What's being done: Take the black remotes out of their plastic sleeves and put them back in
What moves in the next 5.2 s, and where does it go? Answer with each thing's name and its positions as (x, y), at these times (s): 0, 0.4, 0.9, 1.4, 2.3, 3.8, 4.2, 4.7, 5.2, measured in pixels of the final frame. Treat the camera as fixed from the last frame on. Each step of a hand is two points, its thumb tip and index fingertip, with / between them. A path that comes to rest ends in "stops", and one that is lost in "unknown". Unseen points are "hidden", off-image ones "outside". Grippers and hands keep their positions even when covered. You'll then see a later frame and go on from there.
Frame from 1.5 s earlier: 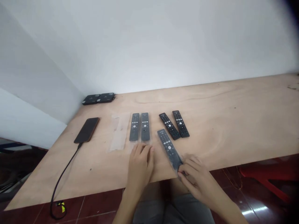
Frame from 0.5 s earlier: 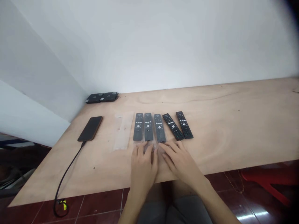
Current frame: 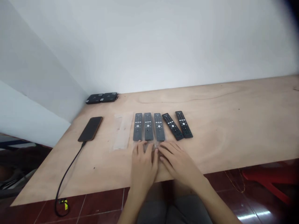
black remote: (172, 126) (172, 126) (172, 126) (172, 126) (183, 149) (184, 163) (181, 163) (178, 162) (171, 162)
clear plastic sleeve: (124, 131) (124, 131) (124, 131) (124, 131) (121, 133) (138, 165) (136, 166) (137, 168) (139, 166)
left hand: (155, 151)/(156, 145) (155, 151)/(156, 143) (155, 153)/(157, 147) (157, 152)/(157, 147) (118, 149)/(121, 148) (163, 167)/(167, 165) (158, 169)/(160, 156) (162, 169)/(163, 158) (165, 170)/(167, 154)
right hand: (163, 157)/(156, 150) (162, 157)/(155, 144) (164, 157)/(157, 150) (171, 148)/(170, 135) (188, 155)/(186, 145) (189, 169)/(181, 160) (187, 170)/(178, 159) (185, 169)/(174, 159) (178, 167)/(170, 152)

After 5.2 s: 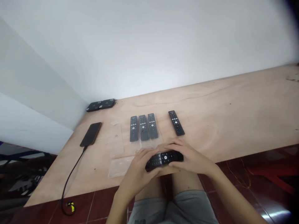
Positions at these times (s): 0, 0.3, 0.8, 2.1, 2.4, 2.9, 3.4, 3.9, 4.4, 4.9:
black remote: (164, 159) (162, 158) (146, 165) (188, 157) (180, 149) (165, 126) (162, 123) stops
clear plastic sleeve: (134, 164) (135, 164) (144, 166) (191, 159) (182, 152) (165, 129) (162, 126) stops
left hand: (159, 167)/(160, 152) (153, 166)/(156, 153) (162, 164)/(168, 152) (176, 159)/(174, 143) (173, 156)/(176, 145) (144, 155)/(147, 148) (154, 162)/(153, 144) (154, 163)/(155, 147) (153, 160)/(155, 149) (153, 157)/(155, 145)
right hand: (171, 163)/(163, 150) (181, 149)/(175, 142) (167, 157)/(161, 147) (211, 170)/(209, 168) (196, 169)/(192, 167) (172, 140)/(168, 139) (165, 143)/(163, 144) (163, 143)/(161, 142) (163, 145)/(159, 143) (163, 145)/(158, 143)

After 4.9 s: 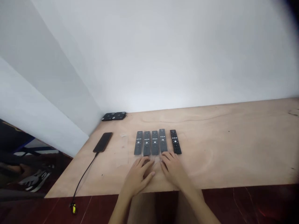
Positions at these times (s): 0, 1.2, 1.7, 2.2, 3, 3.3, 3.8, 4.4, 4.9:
black remote: (176, 142) (197, 167) (185, 171) (174, 176) (173, 174) (174, 175) (173, 174) (173, 174) (171, 175)
clear plastic sleeve: (122, 151) (121, 152) (131, 171) (135, 173) stops
left hand: (153, 172)/(155, 161) (124, 169)/(126, 167) (145, 183)/(149, 181) (154, 177)/(159, 173) (155, 177)/(157, 175) (153, 177)/(157, 173) (154, 180)/(157, 173) (151, 180)/(153, 172) (155, 185)/(156, 173)
right hand: (163, 162)/(158, 160) (203, 174)/(201, 164) (190, 178)/(185, 165) (181, 183)/(174, 170) (180, 182)/(173, 169) (180, 182)/(173, 169) (178, 182)/(172, 169) stops

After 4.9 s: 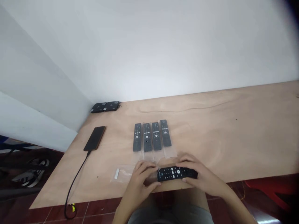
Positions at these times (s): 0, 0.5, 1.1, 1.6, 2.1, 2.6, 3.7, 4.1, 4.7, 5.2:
black remote: (177, 173) (176, 173) (171, 171) (169, 175) (163, 173) (152, 178) (156, 177) (156, 177) (163, 174) (180, 172)
clear plastic sleeve: (135, 174) (135, 175) (135, 173) (139, 174) (136, 180) (138, 183) (154, 178) (156, 177) (164, 174) (181, 172)
left hand: (158, 182)/(160, 170) (161, 178)/(162, 175) (156, 179)/(159, 167) (159, 180)/(163, 167) (153, 181)/(156, 165) (157, 180)/(162, 165) (153, 181)/(158, 166) (153, 182)/(157, 165) (151, 182)/(153, 169) (157, 185)/(161, 172)
right hand: (183, 179)/(175, 166) (182, 179)/(174, 166) (179, 176)/(169, 163) (174, 179)/(165, 163) (181, 165)/(176, 157) (173, 165)/(168, 160) (177, 168)/(170, 162) (176, 167)/(175, 170) (186, 169)/(173, 161) (204, 173)/(200, 176)

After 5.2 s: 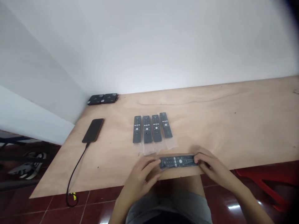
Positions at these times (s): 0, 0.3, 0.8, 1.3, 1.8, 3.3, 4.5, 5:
black remote: (179, 162) (197, 156) (196, 139) (174, 124) stops
black remote: (137, 129) (137, 129) (137, 129) (137, 129) (137, 129) (137, 129) (134, 139) (137, 151)
clear plastic sleeve: (180, 162) (199, 156) (197, 142) (175, 127) stops
clear plastic sleeve: (137, 134) (137, 134) (137, 134) (137, 134) (137, 134) (137, 134) (135, 144) (141, 155)
left hand: (157, 174)/(161, 162) (156, 172)/(159, 164) (145, 159)/(150, 157) (145, 154)/(148, 151) (145, 154)/(147, 155) (145, 154)/(147, 153) (138, 167)/(142, 161) (137, 167)/(148, 160)
right hand: (201, 162)/(198, 165) (219, 159)/(215, 159) (204, 157)/(200, 153) (179, 139)/(173, 135) (180, 143)/(177, 142) (173, 147)/(171, 150) (172, 156)/(162, 153) (166, 163)/(160, 159)

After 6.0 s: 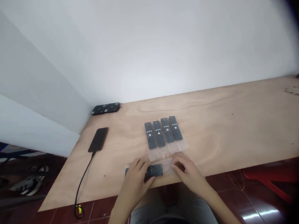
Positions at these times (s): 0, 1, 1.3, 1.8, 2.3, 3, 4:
black remote: (144, 171) (146, 171) (146, 171) (149, 171) (149, 172) (166, 165) (181, 158)
clear plastic sleeve: (150, 170) (152, 169) (152, 168) (152, 169) (152, 171) (149, 169) (143, 168)
left hand: (150, 174)/(153, 166) (150, 173)/(155, 164) (150, 172)/(154, 163) (153, 173)/(157, 163) (154, 173)/(158, 163) (149, 173)/(151, 163) (146, 171)/(148, 172)
right hand: (173, 164)/(174, 168) (172, 162)/(171, 169) (173, 159)/(169, 162) (169, 162)/(167, 168) (165, 166)/(165, 167) (178, 158)/(179, 161) (194, 152)/(191, 148)

